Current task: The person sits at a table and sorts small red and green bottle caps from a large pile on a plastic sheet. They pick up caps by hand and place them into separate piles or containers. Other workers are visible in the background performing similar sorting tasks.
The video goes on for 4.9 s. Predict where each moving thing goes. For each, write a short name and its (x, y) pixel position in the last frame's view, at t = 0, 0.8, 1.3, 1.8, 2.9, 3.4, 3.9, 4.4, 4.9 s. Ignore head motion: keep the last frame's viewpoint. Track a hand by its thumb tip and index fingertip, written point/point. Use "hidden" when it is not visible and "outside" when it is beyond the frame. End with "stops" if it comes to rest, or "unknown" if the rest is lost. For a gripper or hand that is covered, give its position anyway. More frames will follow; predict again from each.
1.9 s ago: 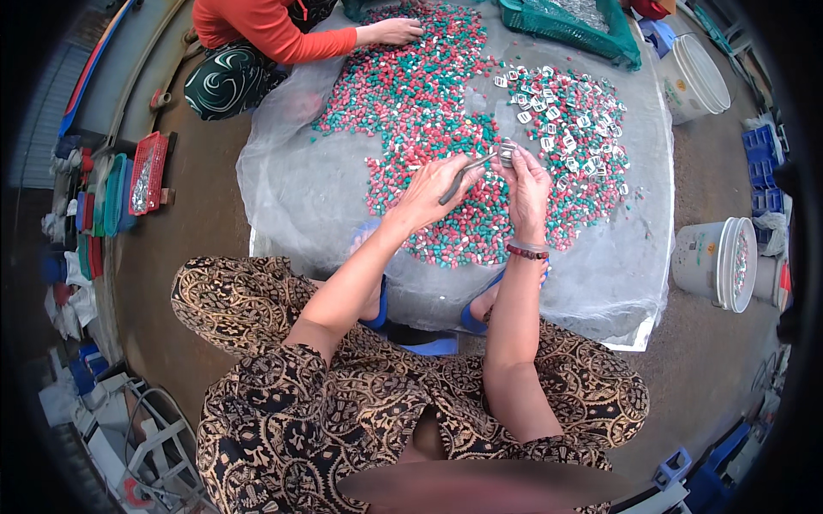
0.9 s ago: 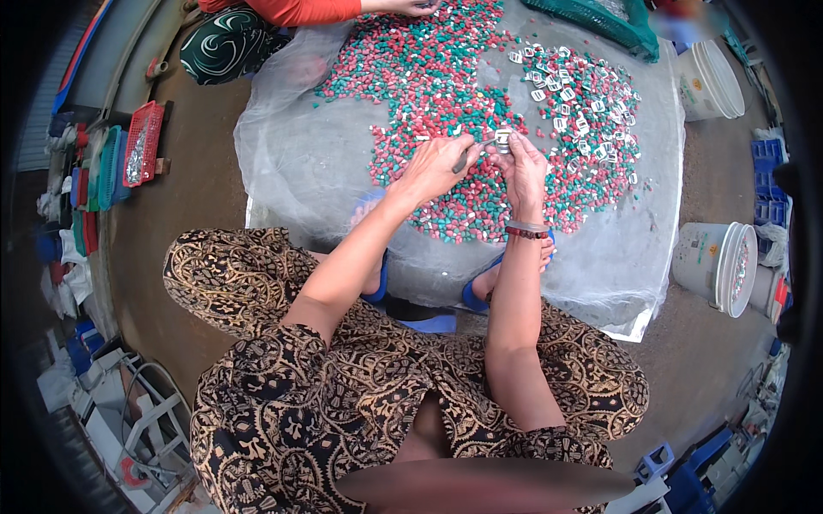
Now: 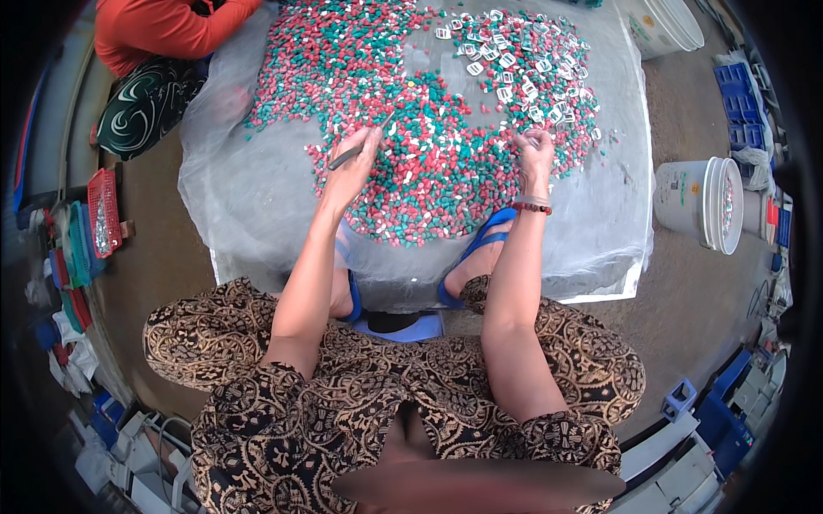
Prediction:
metal pliers: (359, 148) (353, 145) (294, 148) (260, 210) stops
bunch of silver metal buckles: (531, 141) (550, 127) (495, 117) (638, 85) (526, 123) (572, 132) (528, 117) (557, 140) (541, 126)
left hand: (377, 131)/(376, 150) (372, 126)/(374, 146) (301, 143)/(297, 153) (276, 161)/(253, 142) (497, 89)/(483, 80) (513, 60)/(516, 58) (521, 75)/(511, 81) (523, 91)/(518, 79) (529, 100)/(525, 94)
right hand: (517, 137)/(524, 133) (544, 118)/(548, 113) (490, 113)/(492, 126) (637, 80)/(619, 86) (521, 122)/(529, 128) (578, 121)/(573, 115) (520, 119)/(529, 116) (557, 126)/(552, 122) (538, 128)/(551, 115)

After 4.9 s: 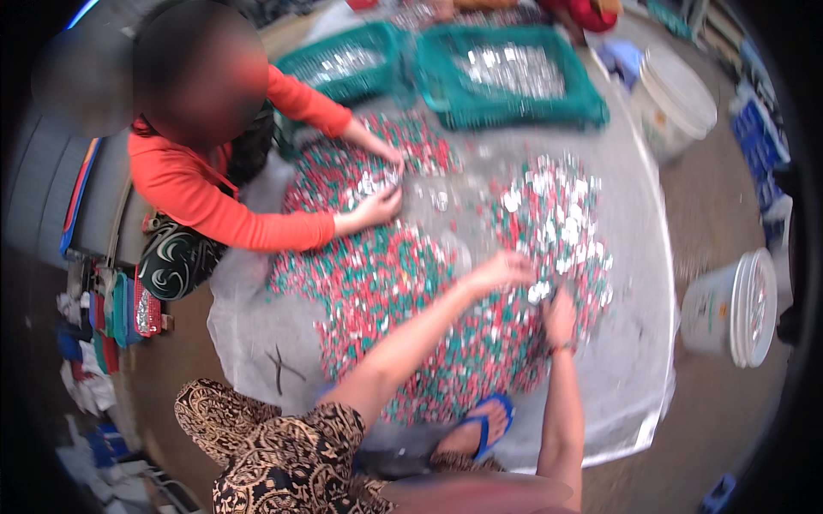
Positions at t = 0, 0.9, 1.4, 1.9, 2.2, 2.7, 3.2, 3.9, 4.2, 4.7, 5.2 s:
bunch of silver metal buckles: (549, 298) (488, 318) hidden hidden hidden hidden hidden hidden hidden hidden hidden
bunch of silver metal buckles: hidden hidden hidden hidden hidden (456, 331) (429, 312) (386, 315) (370, 311) (347, 304) (430, 329)
left hand: (526, 281)/(526, 273) (485, 296)/(504, 301) (473, 61)/(486, 75) (553, 254)/(565, 210) (549, 254)/(554, 233) (456, 331)/(462, 318) (426, 326)/(434, 300) (384, 298)/(400, 304) (419, 332)/(405, 323) (345, 286)/(354, 285) (432, 354)/(429, 339)
right hand: (546, 301)/(561, 284) (494, 308)/(501, 279) (594, 284)/(603, 268) (559, 268)/(590, 257) (529, 304)/(538, 276) (462, 338)/(464, 312) (465, 335)/(462, 309) (448, 327)/(470, 290) (456, 334)/(460, 329) (494, 322)/(490, 315) (470, 371)/(488, 354)

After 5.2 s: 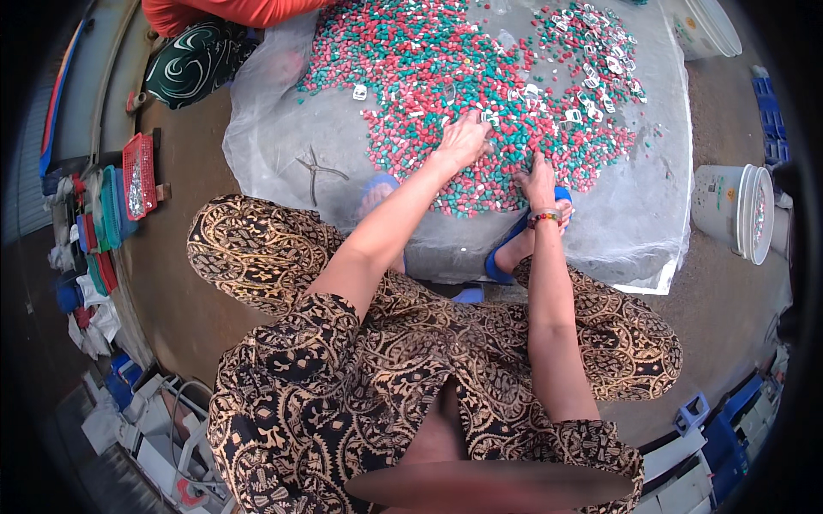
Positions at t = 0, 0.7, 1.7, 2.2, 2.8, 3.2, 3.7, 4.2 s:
bunch of silver metal buckles: (486, 118) (504, 117) (549, 130) (496, 134) (545, 99) (540, 83) (540, 82) (529, 100)
left hand: (488, 145)/(484, 129) (500, 116)/(498, 115) (362, 96)/(344, 95) (442, 58)/(435, 54) (540, 102)/(536, 80) (531, 85)/(526, 74) (539, 86)/(528, 89) (534, 91)/(532, 89)
right hand: (517, 172)/(535, 155) (516, 125)/(512, 114) (554, 141)/(554, 100) (503, 116)/(495, 104) (557, 95)/(547, 85) (548, 87)/(538, 78) (547, 90)/(539, 79) (546, 96)/(548, 86)

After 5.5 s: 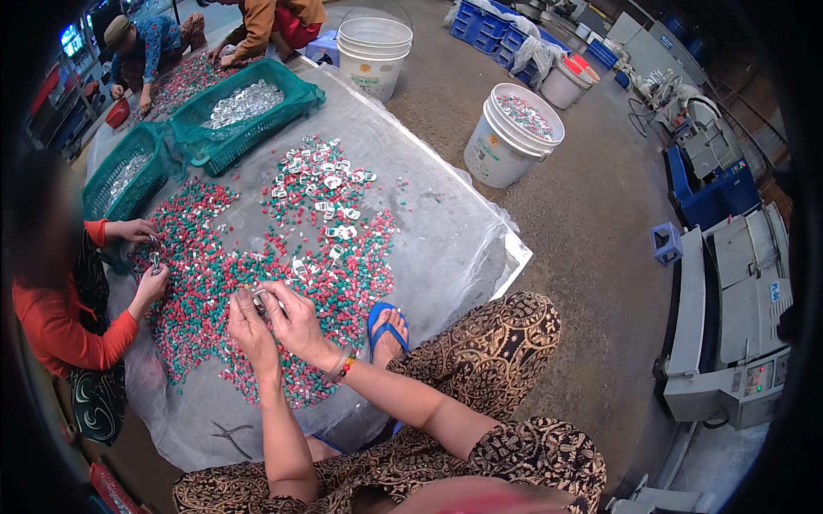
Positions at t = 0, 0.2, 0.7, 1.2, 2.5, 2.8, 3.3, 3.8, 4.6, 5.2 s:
bunch of silver metal buckles: (260, 301) (267, 283) (268, 284) (275, 284) (269, 284) (276, 286) (283, 281) (283, 276) (278, 279) (272, 285)
left hand: (249, 291)/(261, 292) (260, 284)/(271, 291) (269, 284)/(273, 286) (276, 285)/(275, 286) (263, 292)/(263, 288) (265, 283)/(269, 283) (275, 282)/(286, 285) (283, 284)/(285, 280) (279, 281)/(283, 280) (269, 292)/(274, 290)
right hand: (267, 291)/(264, 284) (276, 283)/(273, 273) (277, 280)/(274, 272) (283, 277)/(279, 270) (276, 288)/(275, 277) (278, 288)/(271, 278) (290, 279)/(282, 271) (293, 275)/(285, 268) (289, 277)/(282, 270) (282, 292)/(277, 282)

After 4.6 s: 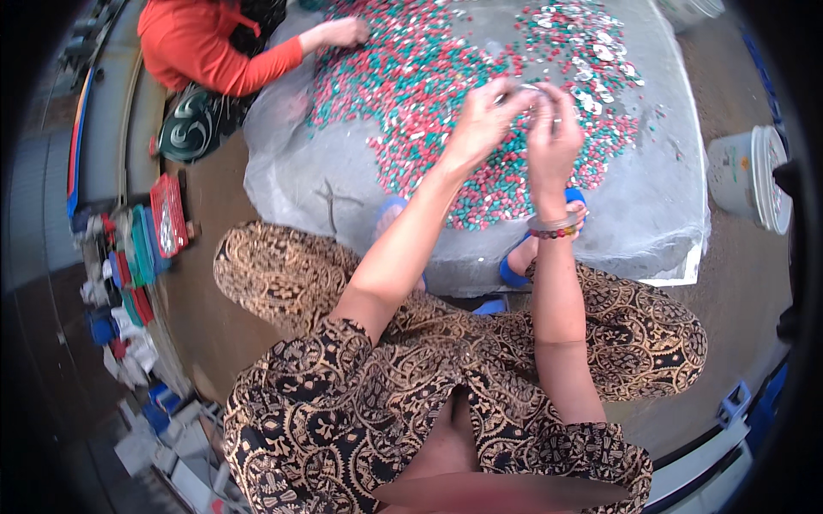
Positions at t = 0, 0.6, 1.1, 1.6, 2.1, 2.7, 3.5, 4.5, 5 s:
bunch of silver metal buckles: (530, 90) (516, 91) (529, 92) (533, 95) (540, 99) (588, 148) (411, 104) (457, 114) (436, 111)
left hand: (533, 93)/(532, 96) (508, 95)/(511, 98) (527, 93)/(531, 98) (534, 98)/(535, 97) (536, 98)/(543, 98) (461, 100)/(450, 94) (410, 75)/(418, 81) (459, 120)/(458, 112) (435, 89)/(444, 84)
right hand: (546, 98)/(542, 85) (525, 105)/(523, 92) (542, 104)/(545, 90) (546, 102)/(540, 87) (550, 104)/(546, 88) (602, 123)/(590, 126) (479, 115)/(486, 124) (543, 101)/(547, 106) (499, 123)/(505, 125)

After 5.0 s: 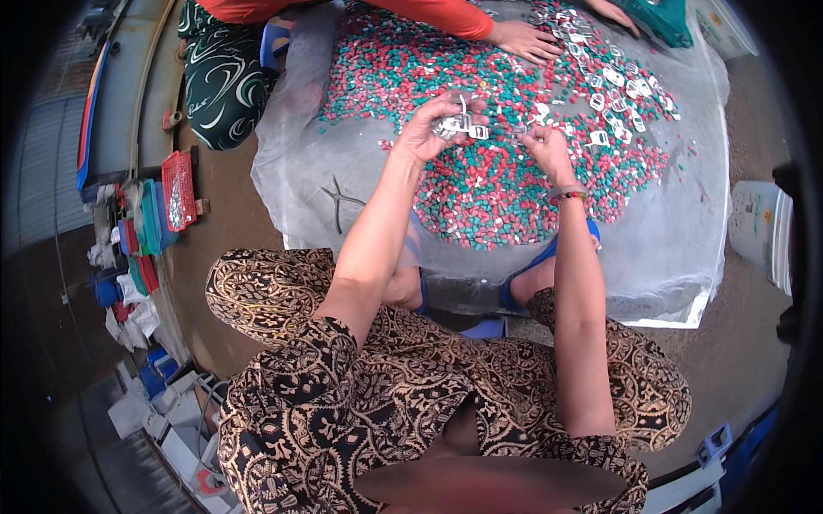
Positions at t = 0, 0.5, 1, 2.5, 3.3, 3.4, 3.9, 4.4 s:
bunch of silver metal buckles: (454, 125) (483, 124) (460, 116) hidden hidden hidden hidden hidden
bunch of silver metal buckles: hidden hidden hidden hidden (510, 126) (493, 124) (472, 132) hidden
left hand: (454, 101)/(466, 95) (487, 129)/(480, 120) (450, 77)/(461, 99) (546, 137)/(550, 124) (502, 141)/(501, 131) (493, 137)/(487, 123) (477, 136)/(471, 108) (500, 119)/(504, 122)
right hand: (521, 139)/(527, 141) (575, 150)/(575, 133) (537, 114)/(538, 114) (636, 80)/(659, 83) (518, 137)/(518, 128) (515, 124)/(513, 111) (557, 138)/(555, 116) (546, 162)/(549, 150)

